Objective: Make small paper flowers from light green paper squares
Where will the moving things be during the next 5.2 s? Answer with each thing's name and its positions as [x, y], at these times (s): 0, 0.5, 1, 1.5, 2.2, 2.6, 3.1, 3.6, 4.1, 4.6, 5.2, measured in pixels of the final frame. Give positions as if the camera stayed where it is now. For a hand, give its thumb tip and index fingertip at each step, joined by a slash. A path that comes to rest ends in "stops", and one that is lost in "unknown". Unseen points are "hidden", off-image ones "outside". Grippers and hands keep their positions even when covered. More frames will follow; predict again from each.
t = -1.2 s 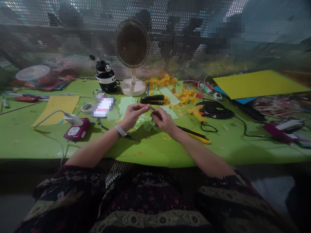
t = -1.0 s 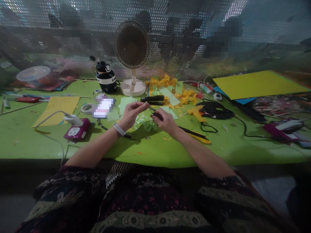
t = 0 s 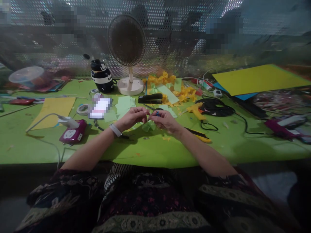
small folded light green paper: [148, 116] [153, 114] [153, 114] [150, 109] [150, 110] [150, 110] [150, 111] [151, 112] [151, 114] [151, 113] [151, 110]
left hand: [148, 112]/[146, 115] [153, 115]/[153, 115] [152, 113]/[153, 114] [148, 108]/[148, 109] [149, 110]/[148, 111] [149, 111]/[148, 111] [149, 111]/[147, 112] [149, 112]/[147, 113] [149, 113]/[147, 113] [149, 113]/[149, 112] [149, 111]/[147, 110]
right hand: [149, 118]/[151, 118] [154, 107]/[156, 109] [154, 107]/[157, 110] [153, 107]/[153, 117] [152, 109]/[153, 118] [151, 111]/[153, 119] [151, 110]/[152, 118] [152, 111]/[153, 119] [152, 112]/[153, 120] [151, 112]/[151, 124] [149, 113]/[150, 115]

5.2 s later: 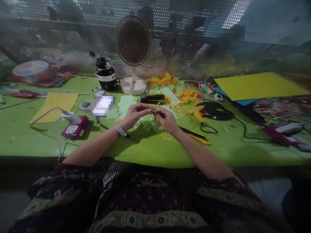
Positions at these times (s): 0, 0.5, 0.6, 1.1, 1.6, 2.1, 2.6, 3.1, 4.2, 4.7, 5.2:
small folded light green paper: [153, 111] [153, 110] [153, 110] [152, 108] [152, 108] [151, 106] [150, 106] [150, 107] [151, 107] [150, 106] [148, 104]
left hand: [152, 111]/[150, 110] [151, 112]/[150, 111] [151, 112]/[150, 111] [150, 109]/[147, 108] [149, 108]/[148, 107] [150, 108]/[147, 109] [149, 108]/[148, 107] [149, 108]/[148, 108] [150, 108]/[148, 108] [148, 107]/[148, 105] [146, 104]/[146, 104]

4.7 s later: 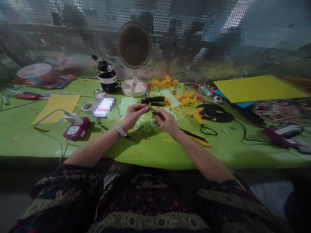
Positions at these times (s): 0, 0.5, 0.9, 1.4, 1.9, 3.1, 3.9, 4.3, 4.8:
small folded light green paper: [151, 107] [148, 105] [145, 103] [149, 110] [152, 114] [154, 114] [154, 113] [151, 116] [149, 117]
left hand: [149, 108]/[148, 107] [147, 106]/[146, 105] [144, 102]/[143, 103] [150, 110]/[150, 111] [152, 113]/[151, 116] [153, 114]/[153, 114] [153, 113]/[154, 113] [151, 117]/[153, 117] [149, 117]/[152, 118]

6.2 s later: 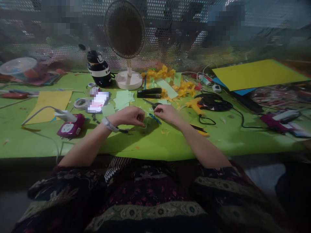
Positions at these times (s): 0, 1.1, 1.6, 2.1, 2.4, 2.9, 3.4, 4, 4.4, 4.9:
yellow hot glue gun: [194, 104] [196, 105] [194, 103] [198, 91] [193, 88] [161, 96] [163, 101] [163, 101] [158, 107] [158, 106]
small folded light green paper: hidden hidden hidden hidden hidden [144, 111] [146, 112] [143, 105] stops
left hand: [144, 126]/[140, 123] [142, 124]/[140, 122] [143, 123]/[141, 122] [142, 119]/[142, 119] [140, 115]/[140, 116] [143, 113]/[143, 114] [148, 114]/[146, 111] [144, 106]/[137, 109] [142, 105]/[135, 108] [142, 104]/[137, 108]
right hand: [155, 114]/[154, 114] [193, 103]/[195, 99] [191, 110]/[197, 99] [195, 92]/[197, 90] [182, 93]/[183, 89] [150, 107]/[156, 106] [153, 108]/[156, 106] [151, 110]/[156, 112] [147, 116]/[152, 116] [147, 114]/[153, 117]

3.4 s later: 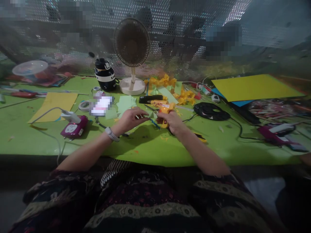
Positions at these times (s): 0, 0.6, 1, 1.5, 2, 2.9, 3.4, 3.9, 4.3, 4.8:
yellow hot glue gun: [164, 108] [162, 108] [157, 113] stops
small folded light green paper: [147, 117] [144, 111] stops
left hand: [149, 120]/[147, 116] [145, 112]/[138, 114] [144, 110]/[137, 113] [144, 110]/[138, 113] stops
right hand: [153, 114]/[157, 112] [152, 116]/[157, 118] [148, 121]/[152, 122] [148, 119]/[153, 122] stops

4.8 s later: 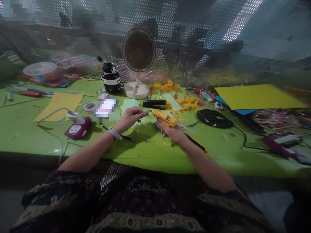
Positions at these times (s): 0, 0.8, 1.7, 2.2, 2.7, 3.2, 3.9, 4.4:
yellow hot glue gun: [164, 118] [180, 114] [199, 122] [204, 124] stops
small folded light green paper: [148, 113] [147, 110] [147, 113] [146, 111] [145, 109] [146, 115] [152, 124] [152, 123]
light green paper flower: hidden hidden hidden hidden hidden [153, 121] [156, 127] [156, 126]
left hand: [148, 114]/[143, 116] [146, 112]/[142, 114] [147, 114]/[143, 115] [146, 113]/[141, 114] [144, 110]/[141, 112] [146, 117]/[144, 118] [153, 127]/[149, 127] [154, 126]/[150, 127]
right hand: [153, 123]/[157, 127] [167, 117]/[173, 118] unknown

